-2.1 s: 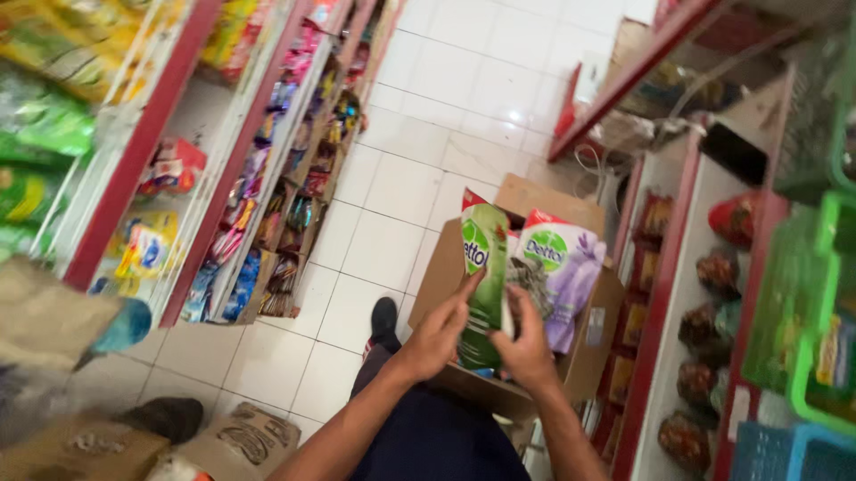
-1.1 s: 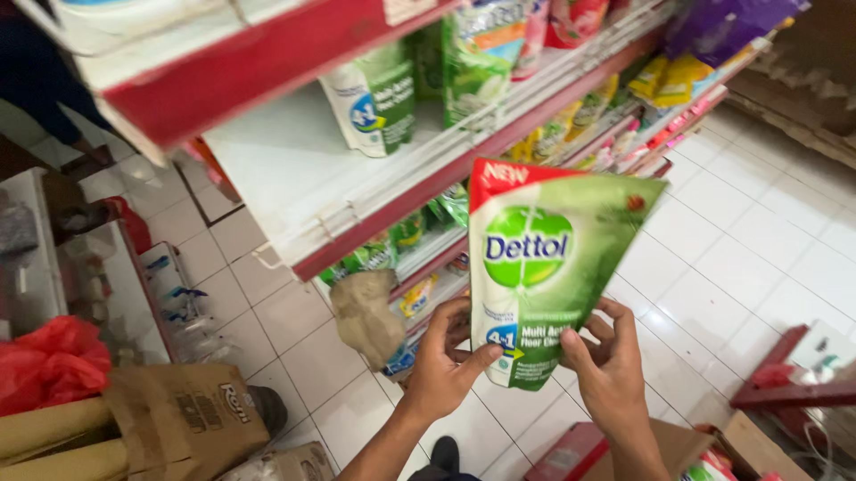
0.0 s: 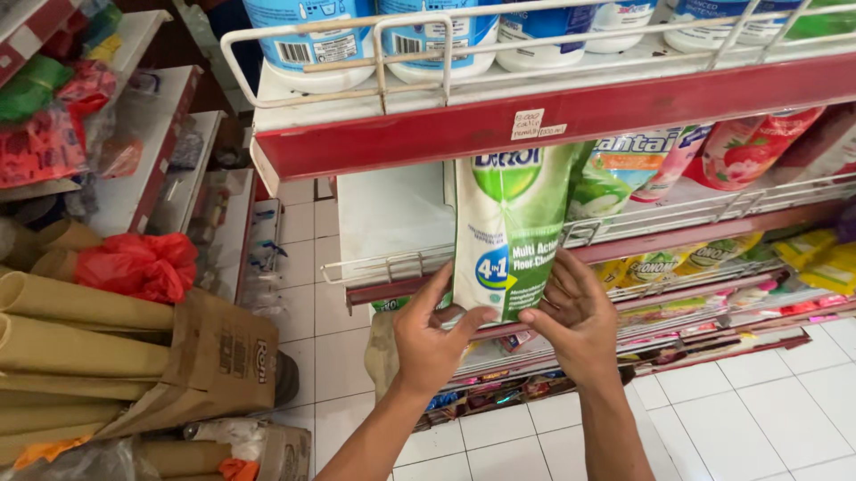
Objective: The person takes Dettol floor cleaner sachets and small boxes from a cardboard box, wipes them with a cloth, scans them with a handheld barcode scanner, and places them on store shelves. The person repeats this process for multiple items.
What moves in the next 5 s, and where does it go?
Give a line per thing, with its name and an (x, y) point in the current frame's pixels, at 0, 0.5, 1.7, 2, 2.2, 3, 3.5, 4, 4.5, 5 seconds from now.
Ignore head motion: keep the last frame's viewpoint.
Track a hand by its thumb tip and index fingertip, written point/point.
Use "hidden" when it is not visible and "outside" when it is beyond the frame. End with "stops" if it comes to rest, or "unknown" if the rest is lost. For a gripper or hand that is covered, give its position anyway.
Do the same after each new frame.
green Dettol floor cleaner pouch: (510, 220) (507, 206) (498, 182) (496, 184) (503, 184) (493, 185) (493, 185) (493, 185) hidden hidden
left hand: (495, 309)/(457, 256) (504, 271)/(466, 220) (482, 218)/(456, 187) (479, 219)/(451, 187) (478, 228)/(458, 198) (484, 249)/(458, 227) (481, 259)/(459, 224) (568, 383)/(559, 381) outside outside
right hand: (523, 312)/(555, 246) (533, 273)/(560, 215) (506, 216)/(536, 188) (503, 221)/(534, 198) (506, 227)/(542, 217) (519, 226)/(536, 221) (501, 224)/(512, 216) (630, 377)/(605, 381) outside outside

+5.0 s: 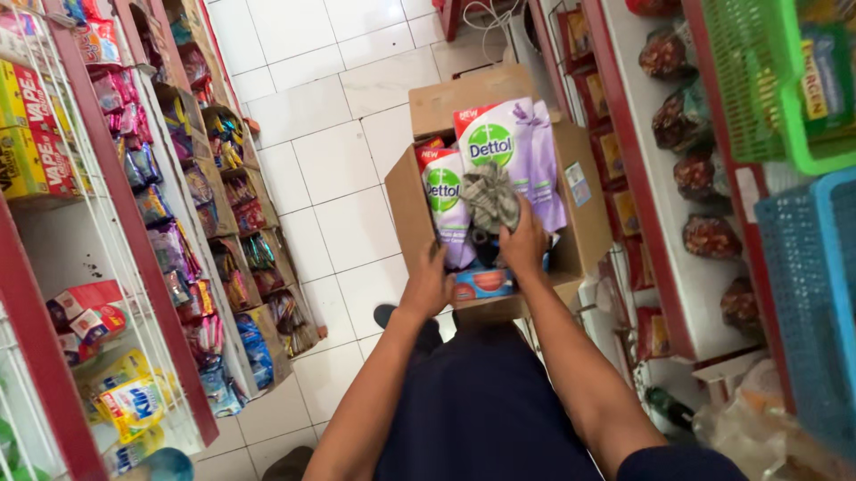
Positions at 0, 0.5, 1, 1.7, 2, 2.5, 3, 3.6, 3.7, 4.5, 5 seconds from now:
purple Dettol floor cleaner pouch: (447, 207) (447, 207) (456, 209) (469, 256) (496, 307) stops
green checkered cloth: (490, 198) (497, 201) (506, 202) (491, 239) (474, 264) (485, 282) (469, 245) (485, 264) (489, 267) (475, 263) (482, 256)
left hand: (455, 273)/(444, 240) (476, 260)/(453, 228) (457, 237)/(440, 224) (459, 278)/(437, 262) (475, 287)/(423, 251) (420, 269)/(420, 238) (475, 270)/(473, 244) (487, 271)/(477, 264) (472, 269)/(468, 265) (490, 278)/(464, 257) (393, 257)/(401, 252)
right hand: (501, 225)/(519, 192) (505, 202)/(537, 178) (516, 194)/(517, 174) (516, 262)/(500, 227) (502, 265)/(489, 239) (522, 288)/(511, 272) (496, 253)/(495, 251) (498, 264)/(504, 251) (504, 253)/(517, 243) (503, 251)/(499, 242) (564, 208)/(563, 215)

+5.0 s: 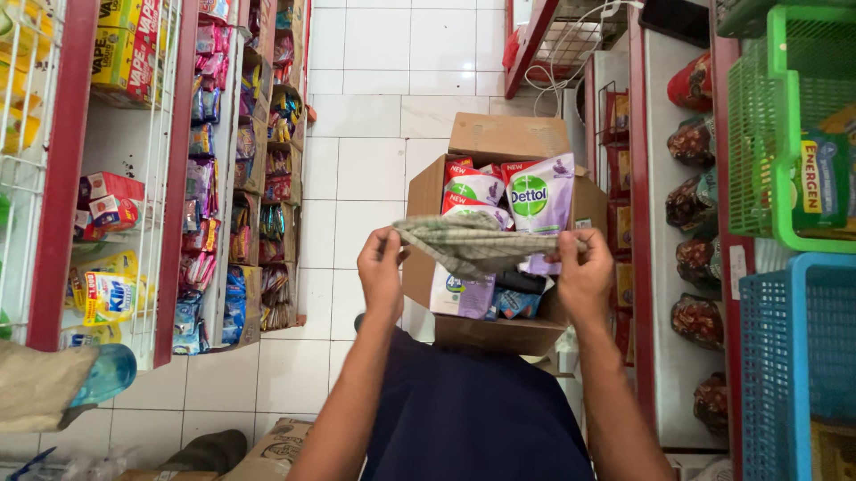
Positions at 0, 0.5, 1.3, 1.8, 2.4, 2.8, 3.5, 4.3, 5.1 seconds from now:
purple Dettol floor cleaner pouch: (467, 267) (467, 267) (467, 267) (467, 267) (467, 267) (463, 249) (467, 212) (479, 231) (483, 254)
green checkered cloth: (475, 243) (492, 239) (475, 255) (471, 239) (506, 261) (469, 257) (490, 263) (472, 274) (525, 230)
left hand: (394, 233)/(404, 232) (416, 210)/(417, 200) (424, 275)/(421, 269) (476, 289)/(474, 251) (467, 285)/(462, 271) (438, 302)/(429, 298) (438, 270)/(431, 272) (449, 293)/(431, 277) (448, 302)/(434, 274)
right hand: (563, 235)/(561, 242) (580, 212)/(581, 215) (551, 299)/(550, 297) (492, 277)/(496, 251) (527, 256)/(530, 238) (480, 291)/(458, 269) (508, 276)/(500, 265) (495, 314)/(464, 289) (524, 261)/(513, 232)

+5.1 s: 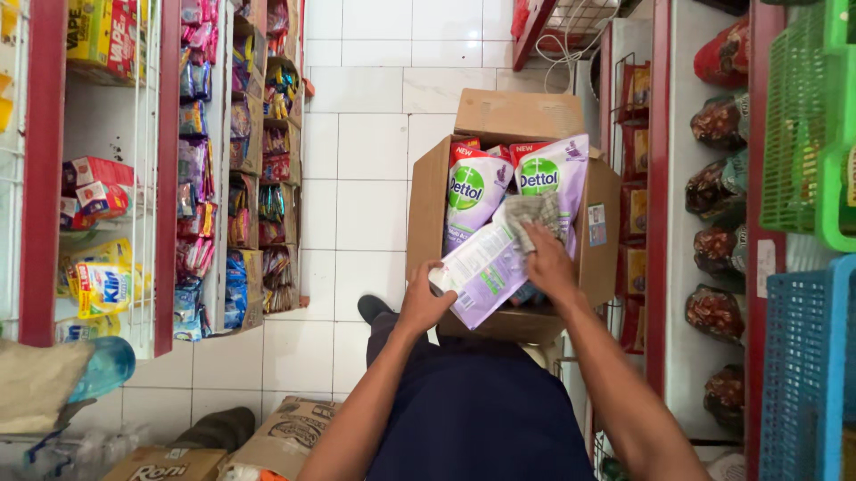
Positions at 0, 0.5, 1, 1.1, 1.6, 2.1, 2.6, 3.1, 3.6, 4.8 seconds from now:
purple Dettol floor cleaner pouch: (492, 265) (491, 266) (488, 283) (472, 283) (442, 261) (450, 234) (421, 191) (424, 204) (405, 258) outside
green checkered cloth: (532, 218) (525, 250) (528, 237) (536, 224) (540, 198) (540, 198) (540, 198) (540, 198) (540, 198) hidden
black handheld barcode scanner: hidden hidden hidden hidden (506, 262) (558, 255) (520, 297) (523, 267) (475, 248) hidden
left hand: (452, 294)/(437, 265) (481, 269)/(448, 247) (478, 294)/(483, 275) (457, 296)/(461, 274) (426, 284)/(428, 259) (436, 260)/(438, 233) (421, 236)/(419, 214) (426, 242)/(422, 220) (414, 285)/(406, 265) outside
right hand: (531, 251)/(520, 221) (539, 288)/(523, 260) (550, 259)/(548, 234) (552, 241)/(560, 215) (508, 284)/(517, 254) (542, 278)/(540, 270) (504, 306)/(504, 307) (504, 279)/(508, 275) (470, 267)/(488, 236) outside

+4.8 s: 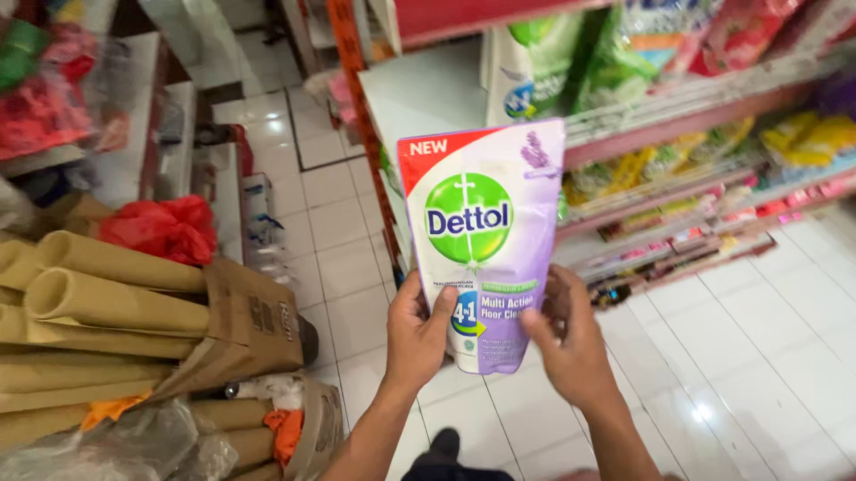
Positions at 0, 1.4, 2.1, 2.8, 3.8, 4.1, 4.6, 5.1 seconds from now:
purple Dettol floor cleaner pouch: (481, 247) (450, 118) (446, 95) (448, 105) (437, 123) (437, 123) hidden hidden
left hand: (454, 291)/(455, 273) (414, 195)/(386, 132) (413, 145)/(405, 123) (409, 149)/(415, 140) (494, 248)/(494, 241) (621, 392)/(614, 393) outside outside
right hand: (527, 313)/(543, 271) (463, 193)/(489, 142) (442, 145)/(478, 89) (457, 137)/(468, 133) (550, 208)/(544, 203) (678, 429)/(657, 426) outside outside

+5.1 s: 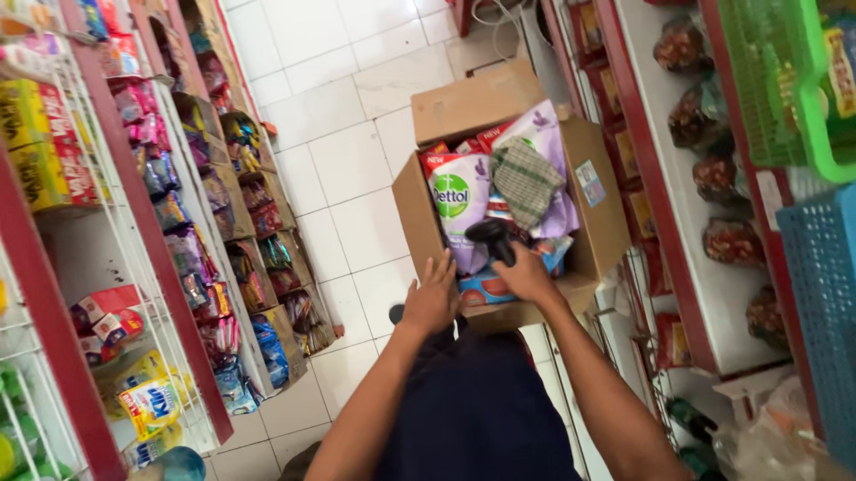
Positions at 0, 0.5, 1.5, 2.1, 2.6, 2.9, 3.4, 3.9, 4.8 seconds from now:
purple Dettol floor cleaner pouch: (460, 204) (460, 204) (460, 224) (459, 254) (462, 254) (474, 248) (476, 237) (492, 234) (487, 238)
black handheld barcode scanner: (495, 243) (481, 204) (499, 229) (512, 220) (491, 231) (519, 222) (543, 229) (541, 225) (545, 243)
left hand: (456, 301)/(452, 262) (458, 295)/(451, 256) (471, 250)/(454, 217) (434, 253)/(466, 247) (457, 276)/(461, 277) (473, 267)/(482, 255) (469, 257)/(480, 252) (464, 260)/(481, 265) (446, 272)/(463, 270)
right hand: (492, 262)/(505, 243) (469, 225)/(469, 214) (486, 255)/(479, 237) (495, 248)/(501, 241) (482, 254)/(487, 251) (503, 248)/(503, 243) (520, 250)/(518, 234) (515, 254)/(522, 231) (526, 272)/(525, 245)

